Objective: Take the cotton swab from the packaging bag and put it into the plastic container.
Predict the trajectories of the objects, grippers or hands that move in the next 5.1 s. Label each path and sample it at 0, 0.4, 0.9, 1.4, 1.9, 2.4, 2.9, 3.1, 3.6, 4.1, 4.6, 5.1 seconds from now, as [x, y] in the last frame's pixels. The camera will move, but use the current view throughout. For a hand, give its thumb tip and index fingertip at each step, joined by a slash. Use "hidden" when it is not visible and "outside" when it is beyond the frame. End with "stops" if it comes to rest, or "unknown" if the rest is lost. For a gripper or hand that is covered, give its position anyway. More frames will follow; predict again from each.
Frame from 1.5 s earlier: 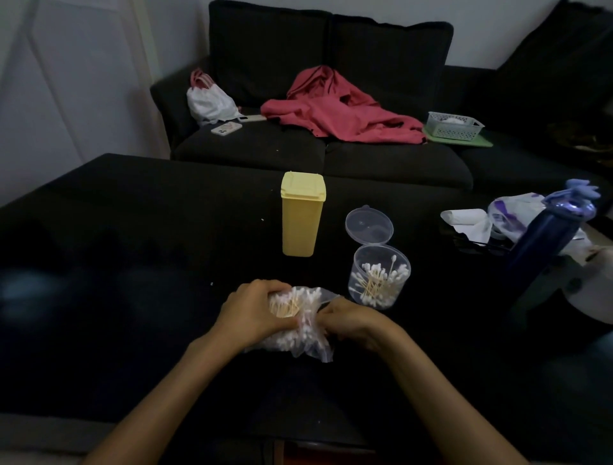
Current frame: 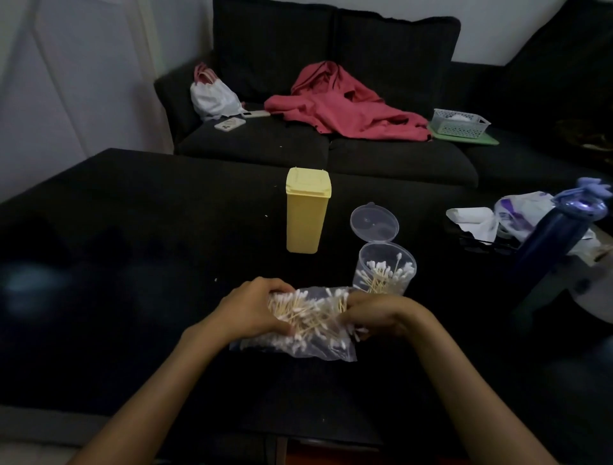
clear plastic bag of cotton swabs: [297, 323] [297, 323] [295, 320] [293, 317] [287, 325] [280, 322] [268, 334] [262, 335] [254, 341] [255, 324] [237, 312] [240, 315]
thick bunch of cotton swabs: [346, 309] [342, 307] [334, 307] [329, 297] [333, 305] [341, 286] [329, 296] [329, 299] [321, 310] [331, 299] [334, 261] [342, 250]
left hand: [296, 331]/[297, 287] [314, 333]/[302, 284] [314, 321]/[310, 279] [316, 306]/[308, 272] [307, 308]/[307, 300] [309, 306]/[303, 284] [310, 318]/[310, 282] [306, 301]/[316, 283] [303, 306]/[315, 305] [296, 275]/[303, 272] [280, 255]/[292, 250] [286, 258]/[295, 254]
right hand: [335, 323]/[334, 327] [333, 315]/[337, 327] [325, 318]/[326, 328] [316, 307]/[320, 319] [322, 311]/[338, 328] [329, 297]/[335, 312] [318, 306]/[318, 314] [319, 308]/[320, 318] [313, 319]/[316, 332] [320, 310]/[331, 325] [325, 269]/[336, 281] [337, 257]/[343, 271]

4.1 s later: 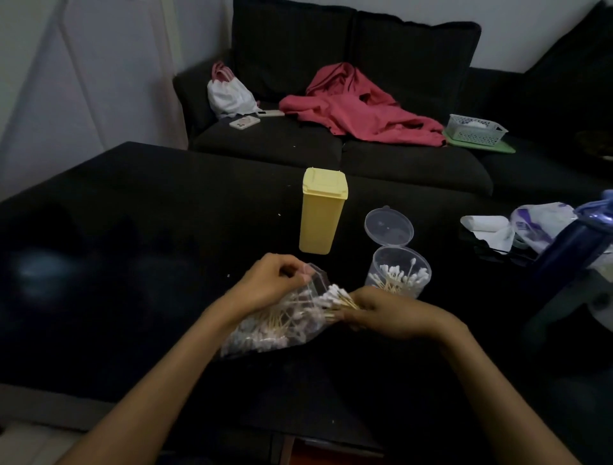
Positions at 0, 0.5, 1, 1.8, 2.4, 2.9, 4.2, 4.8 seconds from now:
clear plastic bag of cotton swabs: [278, 321] [261, 309] [263, 312] [276, 309] [363, 289] stops
thick bunch of cotton swabs: [345, 301] [350, 263] [360, 252] [392, 235] [431, 245] [433, 246] [420, 227] [443, 226]
left hand: [311, 275]/[318, 273] [295, 254]/[307, 250] [301, 258]/[310, 254] [304, 262]/[311, 257] [409, 268]/[390, 250] [394, 255]/[382, 263] [436, 275]/[430, 259] [400, 192]/[396, 226]
right hand: [333, 311]/[345, 327] [341, 270]/[352, 283] [354, 259]/[360, 273] [389, 242]/[392, 257] [424, 250]/[432, 263] [433, 250]/[447, 263] [410, 217]/[407, 238] [427, 223]/[423, 233]

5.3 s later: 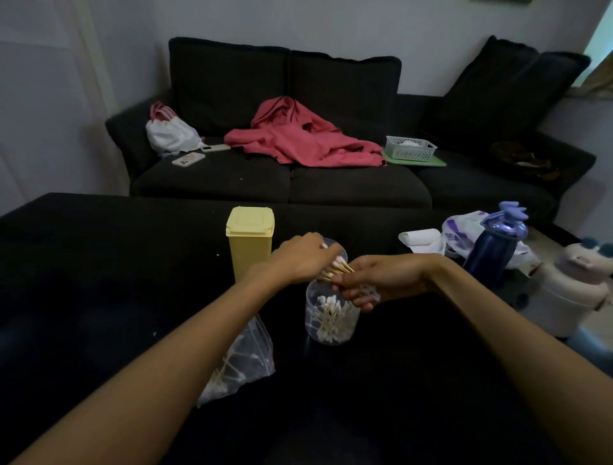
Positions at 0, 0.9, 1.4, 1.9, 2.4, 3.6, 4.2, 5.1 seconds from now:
clear round container with hinged lid: [331, 313] [331, 313] [331, 313] [331, 313] [331, 313] [334, 310] [324, 301] [307, 305]
thick bunch of cotton swabs: [345, 271] [339, 253] [344, 255] [345, 255] [347, 263] [370, 282] [361, 281] [319, 299]
left hand: [343, 243]/[330, 261] [335, 234]/[333, 251] [333, 240]/[339, 251] [333, 238]/[337, 251] [338, 237]/[344, 251] [336, 333]/[322, 289] [326, 334]/[317, 256] [329, 344]/[312, 271]
right hand: [332, 278]/[335, 292] [333, 272]/[325, 267] [335, 268]/[326, 263] [369, 228]/[339, 251] [349, 232]/[344, 251] [364, 265]/[370, 274] [357, 258]/[367, 275] [299, 287]/[303, 299]

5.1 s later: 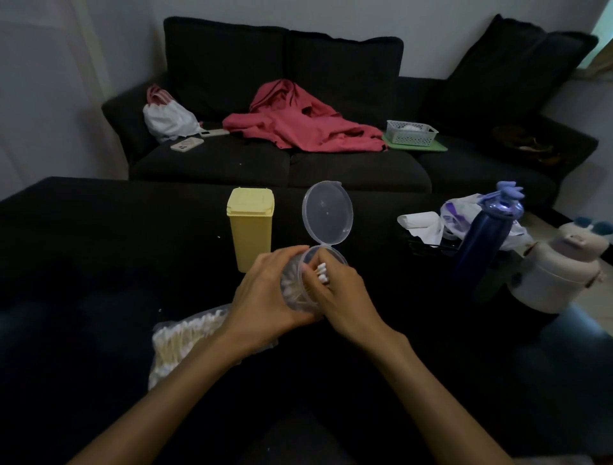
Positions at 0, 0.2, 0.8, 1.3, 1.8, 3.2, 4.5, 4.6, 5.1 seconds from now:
clear plastic bag of cotton swabs: [196, 337] [196, 337] [196, 337] [196, 337] [196, 337] [213, 349] [268, 323] [269, 322] [276, 328]
clear round container with hinged lid: [306, 279] [302, 278] [302, 272] [290, 259] [314, 265] [331, 292] stops
left hand: [328, 316]/[312, 248] [314, 305]/[302, 246] [320, 306]/[296, 241] [309, 293]/[283, 232] [324, 303]/[302, 239] [206, 349]/[213, 306] [248, 304]/[238, 303] [248, 305]/[243, 304] [264, 329]/[248, 299]
right hand: [299, 263]/[303, 274] [295, 271]/[296, 280] [302, 270]/[294, 244] [307, 250]/[298, 242] [314, 273]/[322, 255] [252, 337]/[254, 320] [300, 329]/[300, 334] [291, 324]/[294, 332] [304, 327]/[304, 343]

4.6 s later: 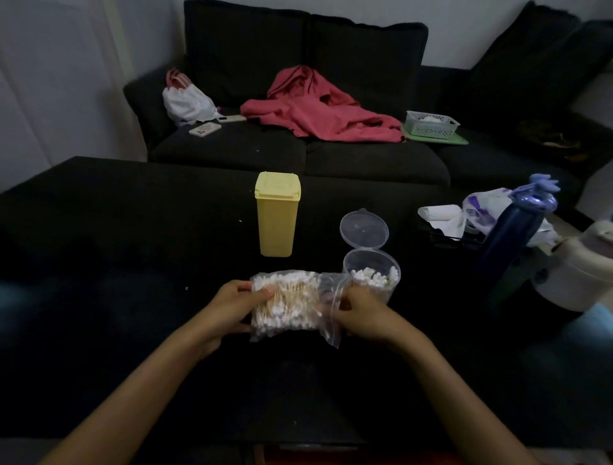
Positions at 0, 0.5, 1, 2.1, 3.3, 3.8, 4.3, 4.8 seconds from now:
clear plastic bag of cotton swabs: [295, 304] [301, 310] [299, 313] [304, 326] [299, 315] [298, 310] [294, 306] [290, 298]
small bunch of cotton swabs: hidden hidden hidden hidden [329, 288] [327, 293] [330, 292] [342, 271]
left hand: [276, 286]/[270, 286] [291, 310]/[274, 281] [290, 306]/[276, 236] [309, 298]/[316, 289] [308, 291]/[312, 281] [305, 286]/[313, 281] [303, 283]/[311, 272] [298, 274]/[299, 274]
right hand: [316, 307]/[318, 315] [328, 310]/[329, 326] [317, 309]/[325, 315] [327, 307]/[317, 312] [318, 293]/[317, 291] [319, 297]/[318, 295] [332, 286]/[329, 285] [351, 263]/[347, 262]

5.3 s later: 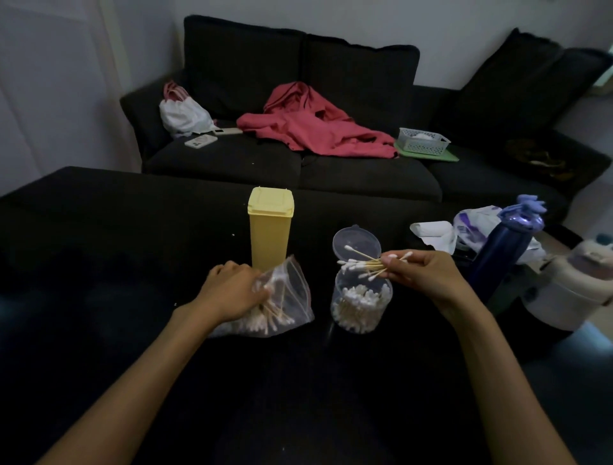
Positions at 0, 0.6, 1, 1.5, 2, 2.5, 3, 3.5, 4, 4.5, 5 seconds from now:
clear round container with hinged lid: [360, 300] [360, 300] [360, 300] [360, 300] [360, 300] [366, 299] [377, 276] [372, 271] [376, 278] [374, 278] [371, 291]
small bunch of cotton swabs: [374, 265] [387, 254] [381, 251] [377, 249] [373, 258] [389, 268] [380, 267] [363, 272] hidden hidden hidden
left hand: [276, 287]/[267, 278] [372, 223]/[352, 256] [358, 239]/[375, 260] [360, 228]/[371, 245] [367, 236]/[373, 253] [364, 318]/[350, 277] [395, 306]/[355, 252] [390, 295]/[357, 248] [384, 309]/[358, 251] [385, 306]/[358, 258] [389, 310]/[346, 275]
right hand: [384, 261]/[379, 258] [395, 249]/[389, 245] [389, 242]/[386, 238] [395, 233]/[380, 241] [378, 256]/[374, 254] [400, 266]/[395, 263] [383, 260]/[384, 259] [354, 273]/[356, 261] [372, 268]/[361, 272] [362, 269]/[356, 267] [390, 282]/[388, 279]

